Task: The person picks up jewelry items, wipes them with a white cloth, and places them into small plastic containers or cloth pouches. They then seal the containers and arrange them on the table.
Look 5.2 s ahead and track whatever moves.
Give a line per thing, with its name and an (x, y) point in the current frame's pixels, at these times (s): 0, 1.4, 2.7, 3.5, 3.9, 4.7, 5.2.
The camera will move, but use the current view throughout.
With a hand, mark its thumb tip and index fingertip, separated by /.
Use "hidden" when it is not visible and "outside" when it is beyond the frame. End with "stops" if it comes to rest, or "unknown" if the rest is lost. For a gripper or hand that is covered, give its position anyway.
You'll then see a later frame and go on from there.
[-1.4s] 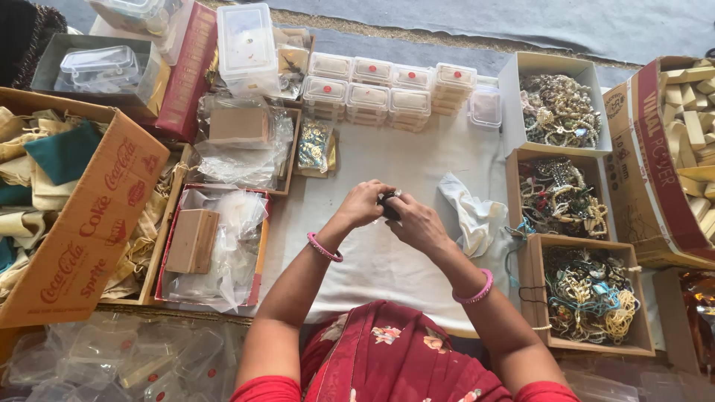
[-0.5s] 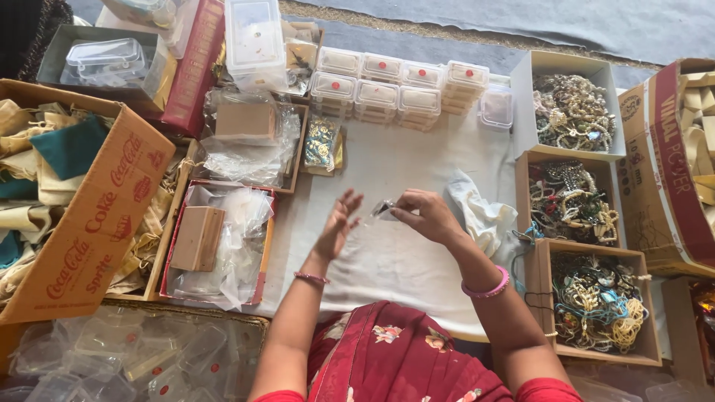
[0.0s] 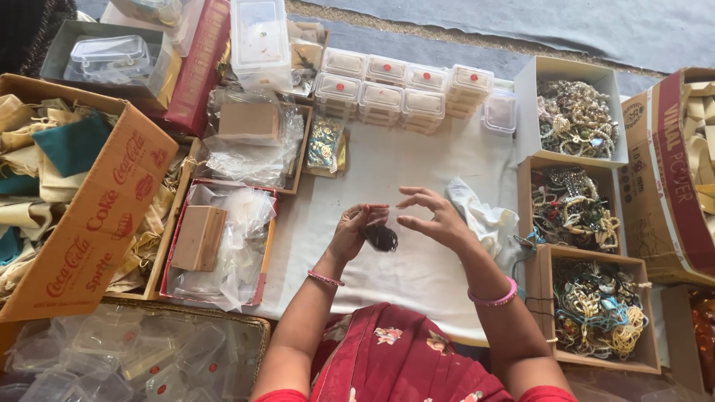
dark bead jewelry in small clear bag: (380, 234) (399, 222) (405, 229) (403, 230) (402, 241) (395, 238) (383, 250)
left hand: (365, 205)/(380, 206) (385, 212)/(389, 195) (399, 232)/(389, 205) (410, 237)/(384, 197) (400, 230)/(399, 220) (394, 232)/(387, 224) (373, 233)/(371, 227)
right hand: (400, 222)/(400, 209) (436, 217)/(434, 213) (424, 211)/(413, 205) (409, 214)/(415, 201) (405, 221)/(404, 217) (399, 238)/(395, 229) (391, 239)/(385, 233)

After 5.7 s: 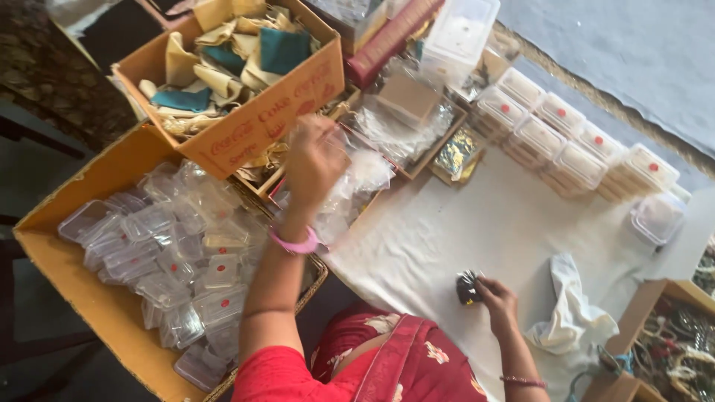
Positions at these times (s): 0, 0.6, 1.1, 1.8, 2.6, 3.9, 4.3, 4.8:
dark bead jewelry in small clear bag: (468, 288) (482, 292) (483, 294) (480, 293) (484, 301) (488, 272) (477, 280) (465, 285)
beige cloth drawstring pouch: hidden hidden hidden hidden (466, 224) (461, 239) (466, 245) (456, 246)
left hand: (340, 134)/(332, 125) (279, 84)/(269, 88) (227, 65)/(227, 61) (259, 69)/(269, 60) (471, 192)/(479, 195) (470, 258)/(465, 257) (474, 271)/(471, 265) (467, 273)/(468, 264)
right hand: (477, 284)/(478, 278) (492, 290)/(487, 283) (494, 292)/(488, 286) (490, 290)/(485, 284) (496, 300)/(489, 293) (495, 276)/(499, 271) (489, 278)/(490, 275) (473, 275)/(472, 274)

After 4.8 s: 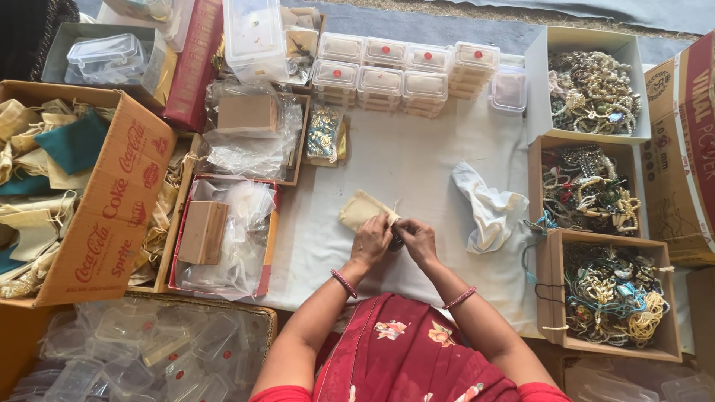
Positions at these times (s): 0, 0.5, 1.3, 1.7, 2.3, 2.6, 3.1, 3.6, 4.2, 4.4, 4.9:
dark bead jewelry in small clear bag: (395, 238) (400, 233) (382, 226) hidden hidden hidden hidden hidden hidden hidden hidden
beige cloth drawstring pouch: (368, 212) (388, 202) (391, 201) (392, 197) (381, 193) (380, 193) (381, 198) (382, 199) (381, 213) (386, 214) (403, 242)
left hand: (389, 228)/(386, 220) (386, 235)/(385, 224) (378, 224)/(378, 215) (373, 225)/(375, 215) (369, 215)/(368, 214) (368, 219)/(366, 215) (371, 221)/(365, 220) (366, 226)/(363, 210) (372, 202)/(361, 211) (377, 207)/(372, 206) (401, 226)/(404, 224)
right hand: (396, 226)/(396, 225) (409, 223)/(410, 217) (393, 227)/(391, 221) (383, 224)/(383, 213) (387, 209)/(386, 200) (379, 212)/(381, 200) (396, 220)/(396, 196) (410, 227)/(393, 208) (393, 212)/(397, 207) (392, 222)/(397, 217) (409, 233)/(403, 226)

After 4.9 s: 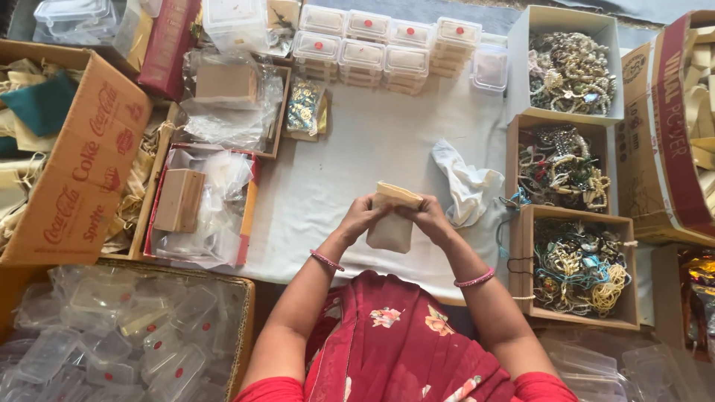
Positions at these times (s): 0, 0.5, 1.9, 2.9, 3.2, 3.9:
beige cloth drawstring pouch: (392, 218) (388, 207) (388, 203) (394, 201) (392, 201) (398, 210)
left hand: (390, 202)/(393, 201) (374, 223)/(373, 218) (376, 231)/(377, 228) (383, 223)/(390, 213) (380, 201)/(380, 198) (396, 207)/(398, 200)
right hand: (397, 210)/(392, 202) (406, 225)/(398, 220) (400, 215)/(402, 212) (403, 212)/(400, 211) (397, 202)/(395, 199) (408, 208)/(409, 207)

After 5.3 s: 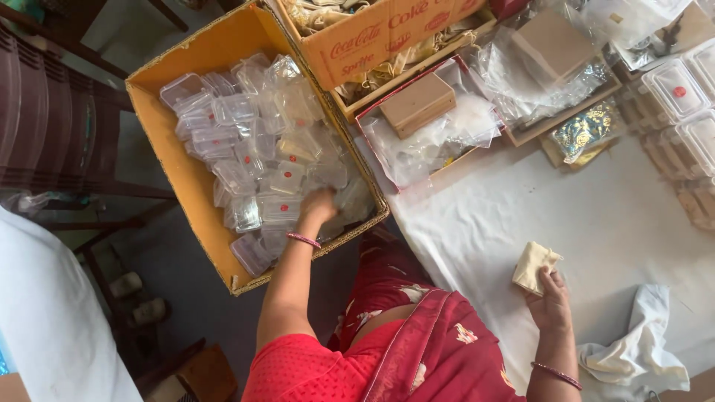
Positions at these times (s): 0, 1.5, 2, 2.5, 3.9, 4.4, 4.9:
beige cloth drawstring pouch: (535, 268) (586, 291) (585, 287) (604, 283) hidden hidden hidden
small clear plastic container with red sticker: hidden (557, 258) (551, 268) (548, 290) (543, 265) (547, 262) (540, 261)
left hand: (338, 206)/(335, 188) (558, 281)/(567, 238) (550, 288)/(547, 245) (536, 305)/(554, 262) (520, 278)/(526, 268) (516, 266)/(524, 265) (509, 261)/(518, 258)
right hand: (544, 268)/(539, 259) (559, 294)/(571, 294) (559, 293)/(577, 288) (584, 291)/(598, 289) (525, 293)/(533, 280) (527, 287)/(542, 279) (528, 286)/(531, 276)

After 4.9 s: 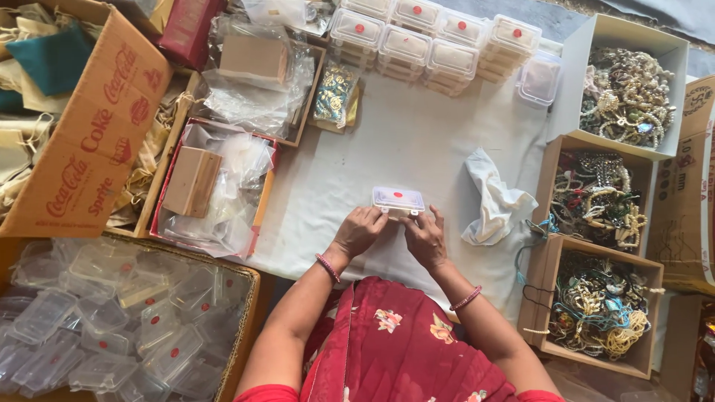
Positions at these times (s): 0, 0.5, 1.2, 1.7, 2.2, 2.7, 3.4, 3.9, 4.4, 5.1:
small clear plastic container with red sticker: (398, 202) (400, 197) (397, 197) (399, 213) (396, 221) (391, 217) (484, 18) (488, 12) (490, 4) (490, 4)
left hand: (379, 222)/(383, 214) (390, 219)/(379, 207) (380, 215)/(390, 202) (393, 223)/(389, 193) (381, 225)/(379, 210) (380, 229)/(372, 196) (382, 216)/(378, 195) (382, 213)/(378, 193) (383, 211)/(381, 192) (387, 206)/(386, 191)
right hand: (408, 226)/(402, 218) (400, 230)/(395, 214) (407, 224)/(404, 208) (410, 226)/(416, 205) (407, 230)/(409, 211) (401, 224)/(401, 205) (483, 24)/(489, 7) (486, 39)/(485, 23) (452, 188)/(453, 182) (598, 250)/(606, 251)

